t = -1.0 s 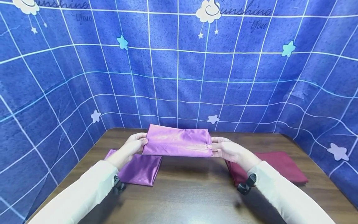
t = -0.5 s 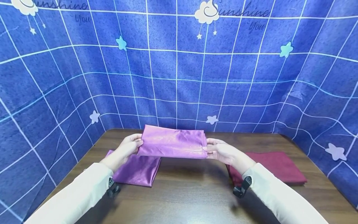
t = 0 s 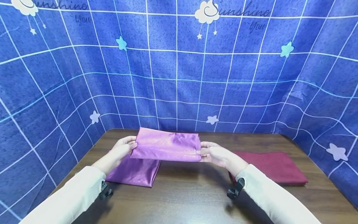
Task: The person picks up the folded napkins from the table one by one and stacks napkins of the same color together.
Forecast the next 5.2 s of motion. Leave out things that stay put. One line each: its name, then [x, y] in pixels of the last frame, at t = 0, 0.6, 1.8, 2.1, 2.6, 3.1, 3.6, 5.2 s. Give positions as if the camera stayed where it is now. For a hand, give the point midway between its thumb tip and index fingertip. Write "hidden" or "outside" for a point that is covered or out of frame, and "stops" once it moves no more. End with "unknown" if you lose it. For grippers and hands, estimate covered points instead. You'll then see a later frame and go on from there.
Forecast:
folded purple satin napkin: [167, 146] [156, 151] [141, 154] [137, 155] [133, 158] [130, 159] [127, 164] [126, 167]
left hand: [135, 142] [125, 145] [110, 148] [105, 150] [100, 152] [97, 153] [95, 156] [94, 161]
right hand: [191, 150] [182, 154] [167, 157] [162, 159] [159, 162] [153, 164] [151, 168] [152, 169]

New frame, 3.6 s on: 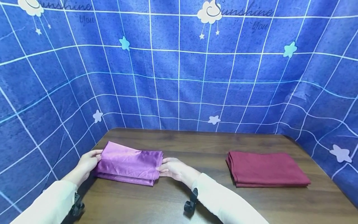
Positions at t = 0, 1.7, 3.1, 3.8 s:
right hand: [153, 167] [154, 168] [164, 162] unknown

